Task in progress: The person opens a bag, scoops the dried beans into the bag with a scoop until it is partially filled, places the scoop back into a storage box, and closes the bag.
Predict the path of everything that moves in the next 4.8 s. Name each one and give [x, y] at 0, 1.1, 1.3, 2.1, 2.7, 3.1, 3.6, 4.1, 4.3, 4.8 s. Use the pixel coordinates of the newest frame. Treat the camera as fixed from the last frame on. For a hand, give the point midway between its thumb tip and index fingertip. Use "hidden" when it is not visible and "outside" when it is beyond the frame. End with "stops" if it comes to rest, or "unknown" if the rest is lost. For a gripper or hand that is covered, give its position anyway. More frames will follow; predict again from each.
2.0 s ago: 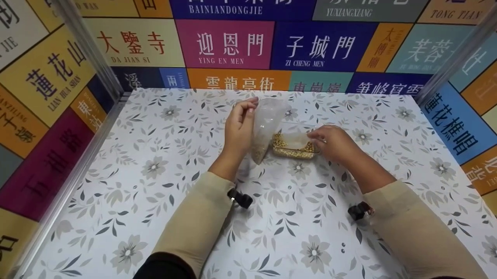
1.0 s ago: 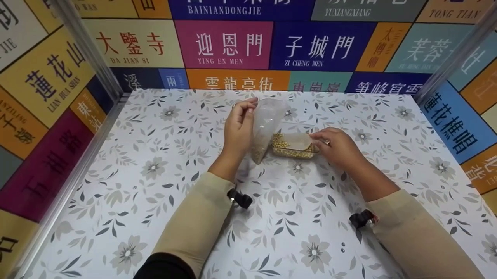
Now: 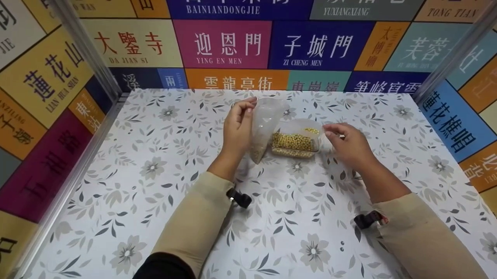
translucent plastic scoop: [303, 129] [298, 94] [299, 94] [312, 113] [304, 137] [301, 139] [295, 140] stops
right hand: [329, 126] [325, 84] [325, 84] [337, 105] [325, 127] [320, 129] [313, 135] stops

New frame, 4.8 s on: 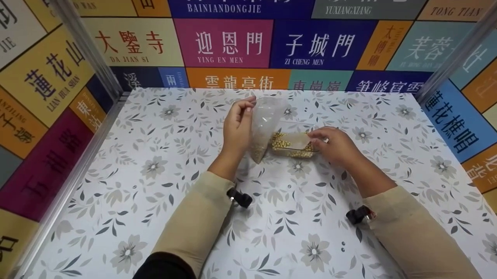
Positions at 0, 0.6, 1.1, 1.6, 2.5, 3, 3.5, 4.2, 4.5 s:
translucent plastic scoop: [296, 139] [301, 134] [304, 126] [307, 104] [292, 87] [300, 94] [311, 107] [305, 126] [302, 130]
right hand: [315, 135] [325, 132] [332, 123] [335, 99] [316, 75] [327, 86] [337, 104] [331, 121] [326, 123]

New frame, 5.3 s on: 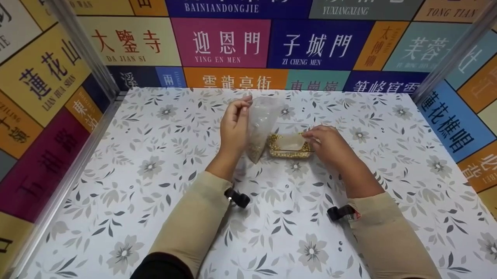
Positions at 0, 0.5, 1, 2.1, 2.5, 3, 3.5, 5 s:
translucent plastic scoop: [290, 141] [290, 141] [292, 138] [310, 113] [303, 94] [288, 91] [296, 87] [303, 127]
right hand: [310, 134] [309, 134] [313, 131] [336, 111] [331, 89] [311, 79] [321, 76] [325, 118]

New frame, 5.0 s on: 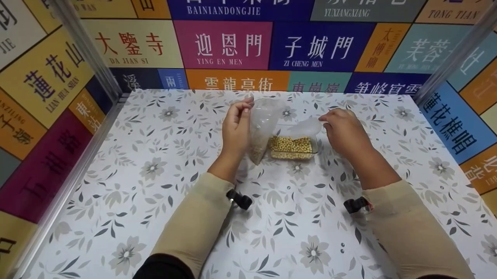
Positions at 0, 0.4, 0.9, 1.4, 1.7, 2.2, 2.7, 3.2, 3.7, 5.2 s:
translucent plastic scoop: [304, 129] [300, 133] [294, 144] [292, 144] [292, 143] [296, 139] [299, 134] [305, 111] [297, 97] [311, 103]
right hand: [327, 119] [321, 123] [313, 135] [310, 137] [310, 137] [317, 133] [323, 129] [331, 107] [323, 90] [335, 98]

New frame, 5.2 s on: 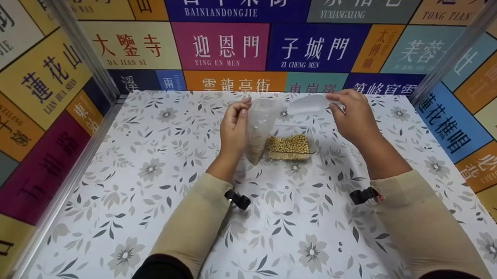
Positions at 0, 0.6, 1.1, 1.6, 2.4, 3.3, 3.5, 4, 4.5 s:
translucent plastic scoop: [308, 104] [299, 130] [289, 142] [289, 145] [296, 139] [304, 108] [298, 99] [284, 96] [279, 90]
right hand: [332, 98] [317, 120] [307, 135] [306, 137] [318, 133] [330, 101] [325, 93] [308, 84] [302, 79]

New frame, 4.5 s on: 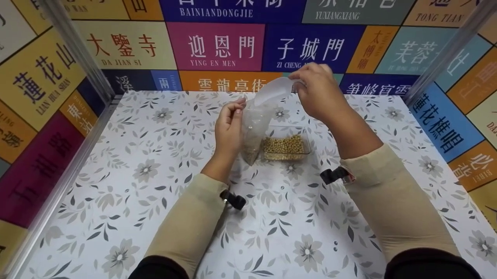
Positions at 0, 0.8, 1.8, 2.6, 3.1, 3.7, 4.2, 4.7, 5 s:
translucent plastic scoop: [274, 91] [297, 103] [291, 131] [284, 142] [283, 144] [288, 137] [289, 132] [299, 118] [302, 107]
right hand: [297, 80] [323, 100] [314, 122] [304, 134] [303, 136] [310, 129] [312, 126] [324, 113] [327, 103]

